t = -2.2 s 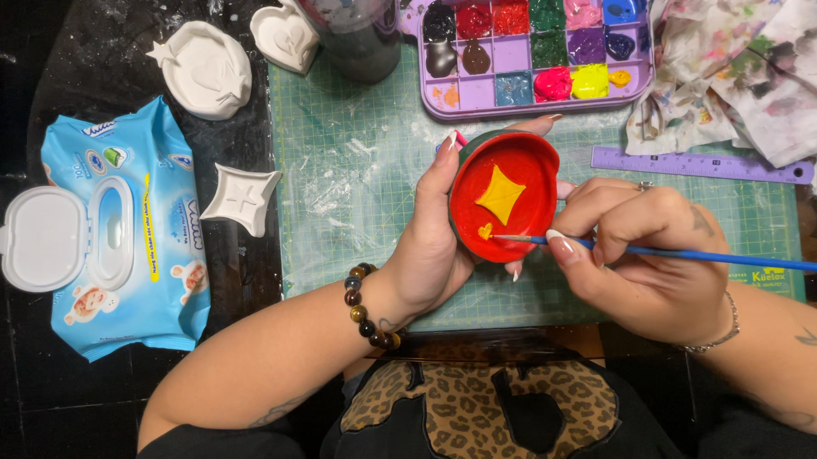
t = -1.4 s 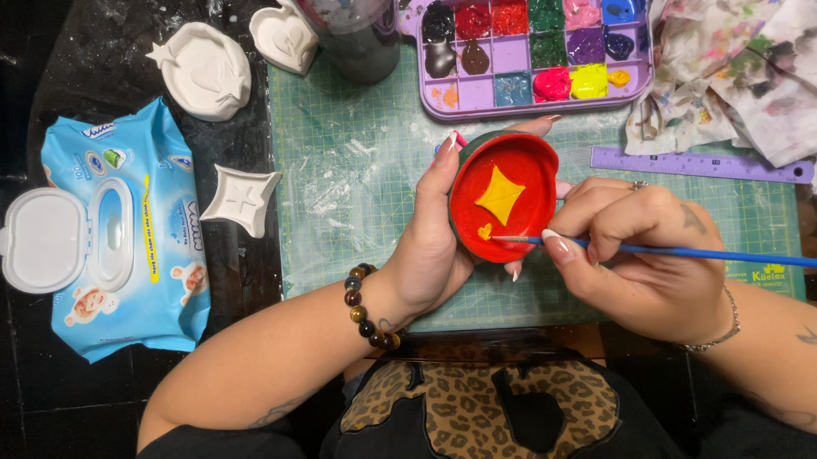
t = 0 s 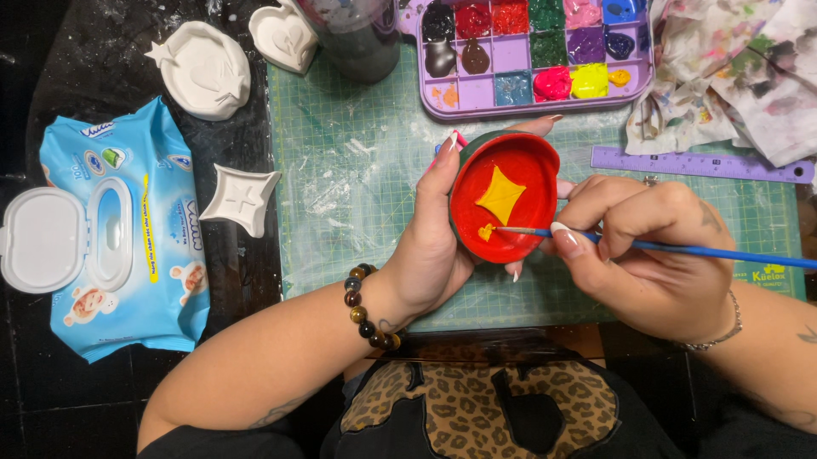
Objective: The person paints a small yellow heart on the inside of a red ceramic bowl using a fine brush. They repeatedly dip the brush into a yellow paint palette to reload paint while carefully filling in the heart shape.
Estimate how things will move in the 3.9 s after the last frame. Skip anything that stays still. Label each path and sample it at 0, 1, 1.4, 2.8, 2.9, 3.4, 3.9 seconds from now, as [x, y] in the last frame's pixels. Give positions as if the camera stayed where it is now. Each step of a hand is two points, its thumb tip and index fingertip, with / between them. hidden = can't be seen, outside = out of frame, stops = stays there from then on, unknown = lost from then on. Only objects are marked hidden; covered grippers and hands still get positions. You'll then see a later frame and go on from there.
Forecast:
fine blue paintbrush: [655, 246] [660, 260] [652, 272] [652, 267] [652, 267] [659, 262] [654, 244]
right hand: [565, 235]/[614, 251] [586, 251]/[644, 275] [555, 257]/[608, 276] [552, 244]/[600, 260] [553, 244]/[599, 260] [573, 248]/[631, 275] [558, 237]/[605, 248]

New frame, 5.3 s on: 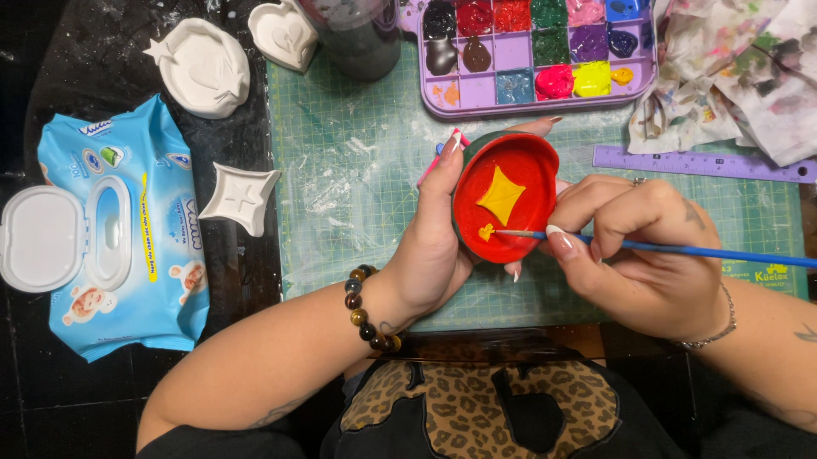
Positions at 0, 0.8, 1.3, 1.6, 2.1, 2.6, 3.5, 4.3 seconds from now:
fine blue paintbrush: [655, 247] [656, 252] [656, 249] [656, 252] [657, 252] [657, 297] [654, 317] [653, 310]
left hand: [458, 145]/[547, 128] [456, 143]/[545, 128] [456, 142]/[546, 127] [455, 139]/[547, 124] [457, 142]/[546, 127] [442, 135]/[541, 134] [446, 138]/[541, 130] [451, 139]/[544, 128]
right hand: [557, 241]/[606, 250] [552, 242]/[602, 255] [556, 239]/[605, 251] [553, 242]/[603, 255] [551, 242]/[600, 258] [553, 270]/[599, 282] [538, 269]/[574, 281] [540, 269]/[581, 281]

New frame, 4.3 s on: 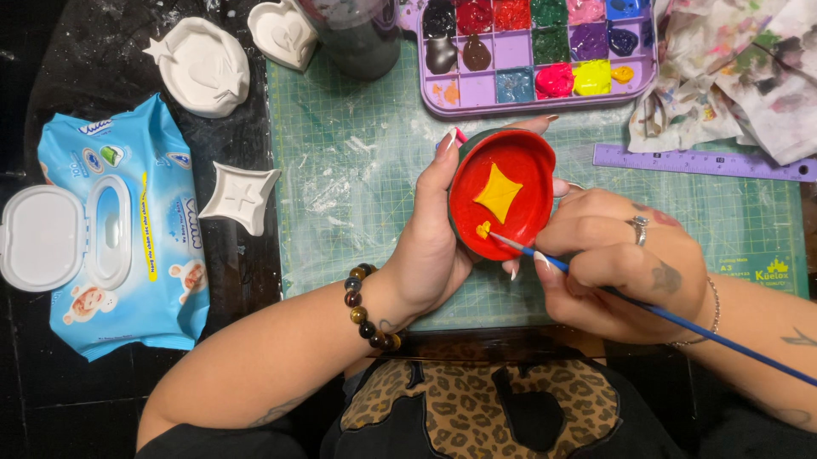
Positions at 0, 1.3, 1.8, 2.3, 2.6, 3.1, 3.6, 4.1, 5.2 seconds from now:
fine blue paintbrush: [652, 309] [655, 303] [655, 300] [656, 302] [656, 306] [663, 276] [663, 274] [665, 266] [664, 277]
left hand: [451, 138]/[544, 127] [449, 139]/[543, 129] [449, 138]/[543, 130] [449, 139]/[543, 129] [449, 139]/[543, 130] [452, 141]/[543, 127] [423, 139]/[531, 122] [448, 157]/[516, 114] [450, 160]/[518, 116]
right hand: [540, 268]/[581, 280] [547, 264]/[589, 279] [549, 266]/[591, 279] [546, 267]/[591, 279] [544, 271]/[585, 283] [572, 253]/[626, 271] [567, 248]/[635, 282] [575, 242]/[625, 268] [557, 240]/[598, 259]

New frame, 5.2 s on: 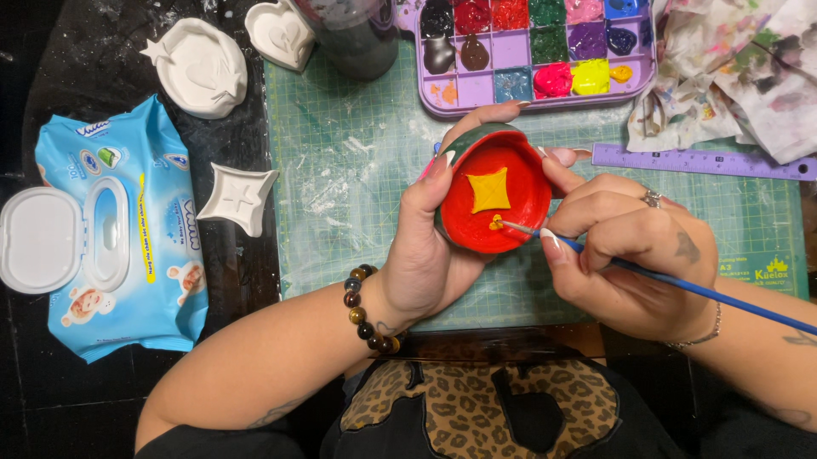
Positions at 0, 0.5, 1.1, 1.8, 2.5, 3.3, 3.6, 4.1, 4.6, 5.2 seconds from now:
right hand: [553, 240]/[595, 259] [553, 238]/[594, 257] [553, 235]/[594, 257] [556, 235]/[597, 254] [568, 232]/[622, 276] [555, 234]/[598, 256] [555, 229]/[598, 254] [570, 232]/[612, 255] [557, 235]/[598, 258] [556, 229]/[596, 254]

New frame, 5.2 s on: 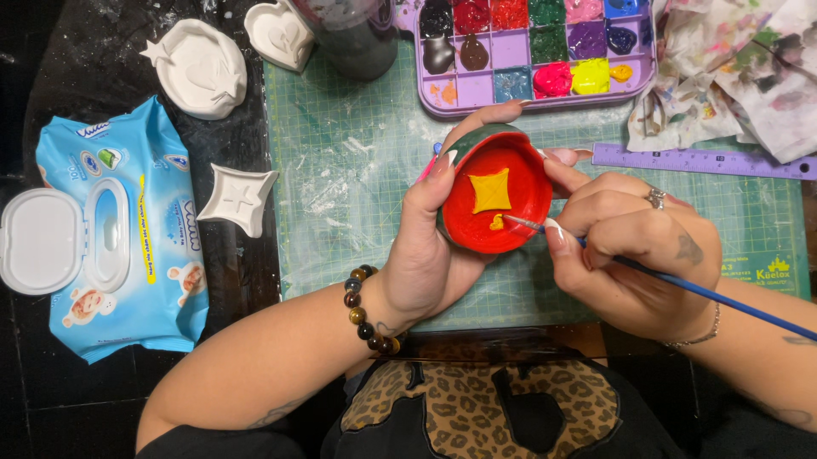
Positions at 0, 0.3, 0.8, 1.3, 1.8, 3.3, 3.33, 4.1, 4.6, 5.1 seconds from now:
red ceramic bowl with yellow star and heart: [495, 187] [495, 189] [494, 189] [494, 187] [489, 188] [509, 199] stops
fine blue paintbrush: [660, 275] [662, 273] [660, 274] [661, 271] [709, 196] [649, 292] [649, 292] [651, 292] [652, 290] [651, 304]
left hand: [450, 160]/[520, 112] [452, 160]/[521, 112] [452, 162]/[518, 115] [452, 161]/[519, 111] [421, 133]/[540, 117] [466, 152]/[541, 129] [466, 152]/[541, 129] [468, 152]/[542, 130] [468, 152]/[543, 129] [457, 146]/[542, 134]
right hand: [556, 229]/[595, 254] [561, 232]/[598, 258] [555, 231]/[592, 256] [555, 227]/[596, 253] [664, 190]/[705, 200] [538, 262]/[583, 276] [538, 261]/[582, 277] [535, 255]/[580, 272] [538, 254]/[582, 271] [546, 271]/[587, 286]

